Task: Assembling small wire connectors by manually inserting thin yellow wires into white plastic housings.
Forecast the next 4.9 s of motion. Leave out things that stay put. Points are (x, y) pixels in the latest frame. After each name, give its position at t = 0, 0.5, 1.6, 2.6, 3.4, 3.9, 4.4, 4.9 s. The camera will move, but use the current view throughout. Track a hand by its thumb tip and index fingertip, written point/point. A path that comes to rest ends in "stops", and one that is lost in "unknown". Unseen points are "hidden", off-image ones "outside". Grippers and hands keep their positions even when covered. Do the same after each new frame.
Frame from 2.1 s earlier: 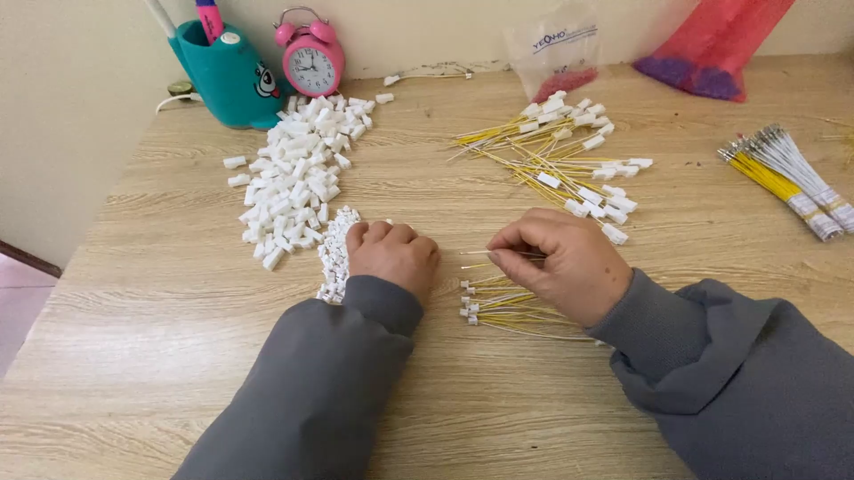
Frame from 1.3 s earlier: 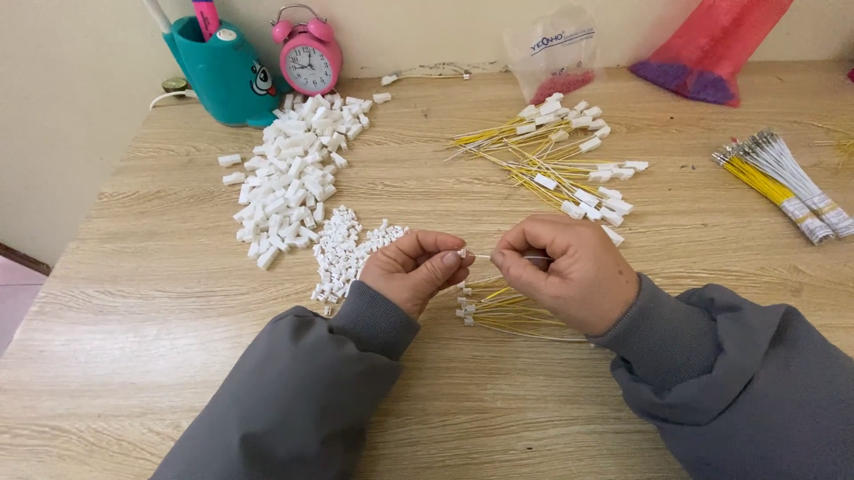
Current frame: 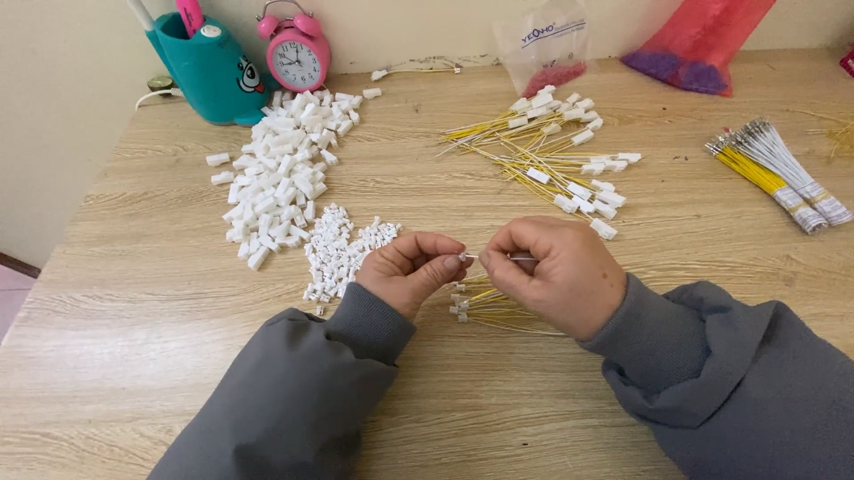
yellow and white wire pair with housing: (520, 259) (516, 259) (504, 252) (509, 261) (520, 272) (520, 272) (520, 272) hidden
yellow and white wire pair with housing: (516, 167) (516, 167) (516, 167) (516, 167) (516, 167) (509, 160) (503, 156) (440, 251)
tiny white connector: (463, 257) (467, 260) (458, 254) (463, 258) (461, 288) hidden hidden hidden
left hand: (460, 258)/(460, 246) (462, 261)/(462, 251) (453, 254)/(453, 245) (459, 260)/(459, 250) (460, 274)/(462, 265) (456, 271)/(465, 265) (436, 248)/(442, 233) (452, 252)/(450, 248)
right hand: (487, 255)/(491, 264) (485, 253)/(482, 259) (481, 250)/(484, 256) (481, 254)/(490, 262) (554, 182)/(555, 172) (533, 175)/(547, 180) (581, 123)/(563, 138) (505, 213)/(494, 216)

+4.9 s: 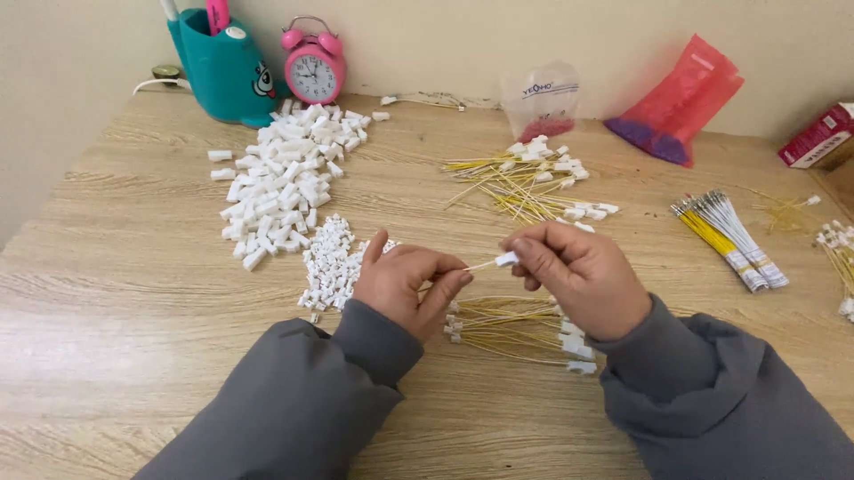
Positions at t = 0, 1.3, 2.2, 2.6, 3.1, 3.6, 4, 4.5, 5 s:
yellow and white wire pair with housing: (474, 267) (533, 258) (532, 265) (532, 270) (533, 272) (523, 281) (511, 268) (518, 272) (518, 275)
tiny white connector: hidden hidden (446, 256) (458, 259) (463, 266) (470, 272) (452, 256) (462, 267) (464, 270)
left hand: (464, 272)/(461, 268) (408, 270)/(400, 240) (443, 257)/(446, 254) (451, 255)/(461, 255) (457, 258)/(470, 262) (465, 267)/(470, 270) (446, 249)/(451, 254) (453, 256)/(461, 264) (456, 259)/(464, 265)
right hand: (518, 242)/(506, 243) (506, 251)/(501, 248) (503, 258)/(494, 256) (499, 263)/(493, 268) (498, 264)/(498, 273) (490, 271)/(489, 277) (498, 269)/(487, 274) (492, 263)/(493, 271) (491, 266)/(496, 275)

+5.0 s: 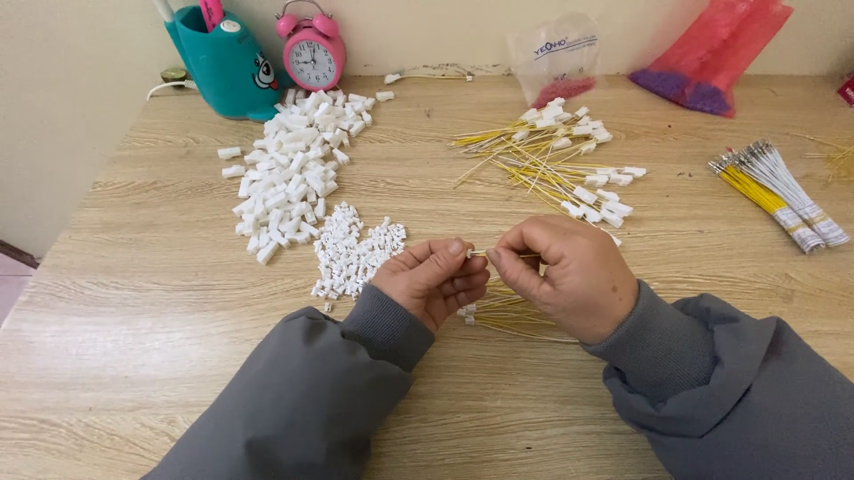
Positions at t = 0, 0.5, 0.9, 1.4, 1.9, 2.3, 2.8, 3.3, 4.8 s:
yellow and white wire pair with housing: (524, 256) (523, 260) (519, 265) (529, 271) (529, 271) (529, 271) (542, 294) hidden hidden
yellow and white wire pair with housing: hidden hidden hidden hidden hidden (554, 181) (531, 186) (481, 257) (547, 245)
bunch of wires with connectors on both ends: (519, 315) (519, 315) (519, 315) (519, 315) (519, 315) (539, 301) (546, 317) (523, 326) (523, 326)
left hand: (460, 242)/(470, 248) (458, 243)/(465, 250) (464, 250)/(473, 254) (477, 273)/(472, 272) (472, 275)/(475, 270) (505, 312)/(497, 264) (500, 321)/(503, 311) (480, 266)/(475, 248) (414, 250)/(422, 226)
right hand: (494, 248)/(501, 257) (493, 246)/(493, 257) (486, 259)/(484, 263) (587, 191)/(585, 182) (575, 196)/(583, 197) (581, 190)/(590, 198) (572, 193)/(586, 183) (518, 265)/(516, 238) (512, 235)/(510, 236)

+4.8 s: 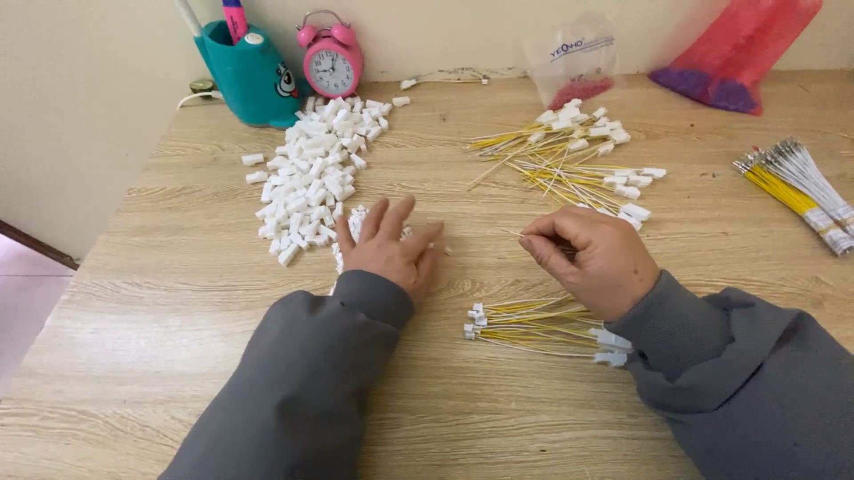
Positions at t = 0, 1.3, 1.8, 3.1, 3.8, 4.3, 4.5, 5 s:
yellow and white wire pair with housing: (563, 247) (541, 263) (546, 259) (545, 268) stops
left hand: (432, 252)/(439, 228) (484, 261)/(482, 252) (476, 251)/(487, 247) (481, 258)/(490, 254) (485, 260)/(494, 254) (484, 264)/(492, 255) stops
right hand: (528, 237)/(526, 238) (513, 260)/(509, 261) (519, 251)/(513, 257) (510, 262)/(518, 271) (513, 259)/(524, 273) stops

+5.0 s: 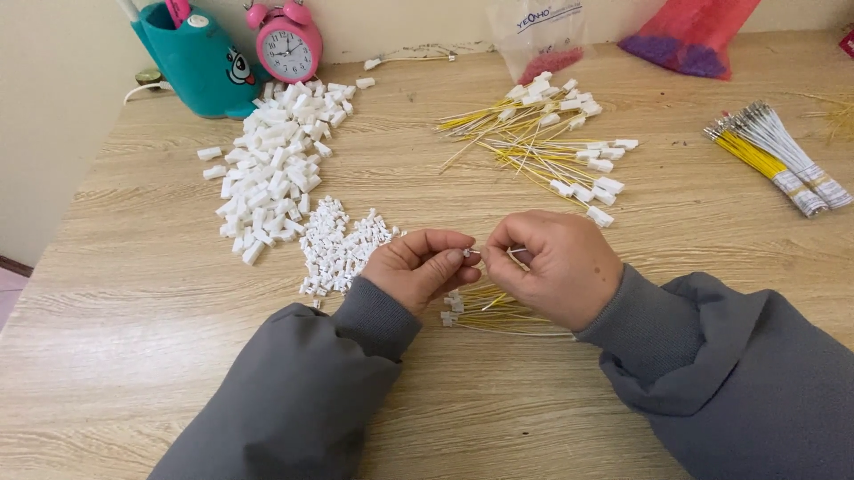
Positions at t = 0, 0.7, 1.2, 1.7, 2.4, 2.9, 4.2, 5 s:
yellow and white wire pair with housing: (518, 251) (517, 251) (510, 255) (509, 240) (512, 237) (510, 240) (523, 267) (541, 285)
bunch of wires with connectors on both ends: (510, 313) (510, 313) (510, 313) (510, 313) (510, 313) (510, 313) (528, 301) (538, 316)
tiny white connector: (467, 252) (468, 253) (471, 256) (451, 242) (460, 246) (460, 246) hidden hidden
left hand: (462, 253)/(469, 241) (464, 254)/(470, 243) (466, 257)/(470, 248) (445, 243)/(451, 234) (452, 245)/(459, 235) (452, 245)/(459, 235) (498, 296)/(490, 272) (500, 334)/(516, 309)
right hand: (487, 247)/(497, 259) (485, 247)/(497, 259) (480, 250)/(485, 261) (486, 240)/(478, 248) (486, 236)/(491, 243) (480, 243)/(484, 245) (603, 112)/(589, 110) (585, 118)/(582, 118)

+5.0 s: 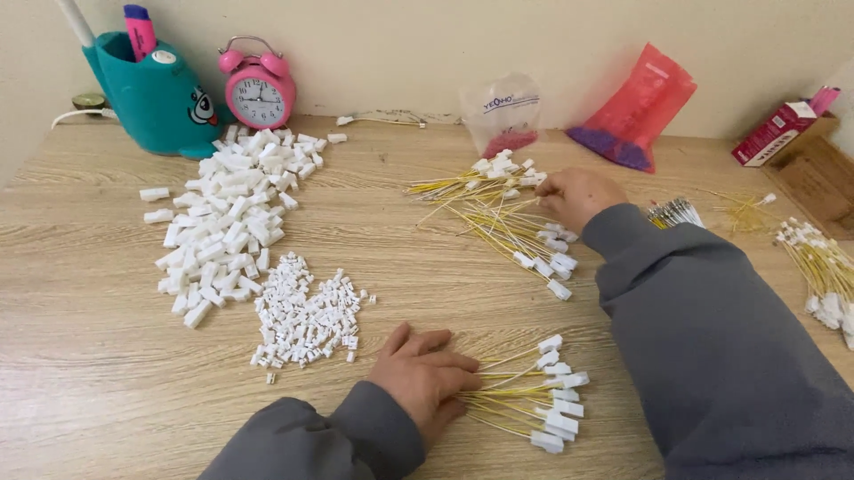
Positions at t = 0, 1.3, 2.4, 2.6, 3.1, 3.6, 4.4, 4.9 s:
yellow and white wire pair with housing: (507, 359) (480, 360) (480, 360) (480, 360) (480, 360) (480, 360) hidden hidden
yellow and white wire pair with housing: (510, 204) (456, 292) (475, 326) (502, 308) (507, 305) (504, 312) (497, 325) (494, 326)
bunch of wires with connectors on both ends: (510, 396) (492, 411) stops
tiny white connector: hidden hidden hidden hidden hidden (419, 305) (429, 318) (435, 322)
left hand: (466, 410)/(482, 383) (435, 331)/(420, 288) (438, 329)/(439, 328) (386, 298)/(386, 268) (375, 306)/(372, 298) (417, 307)/(407, 302) (419, 310)/(431, 305) (427, 319)/(436, 312)
right hand: (543, 198)/(540, 197) (492, 305)/(483, 280) (449, 327)/(442, 322) (462, 300)/(458, 298) (468, 297)/(465, 289) (471, 308)/(464, 302) (463, 320)/(459, 322) (463, 323)/(463, 327)

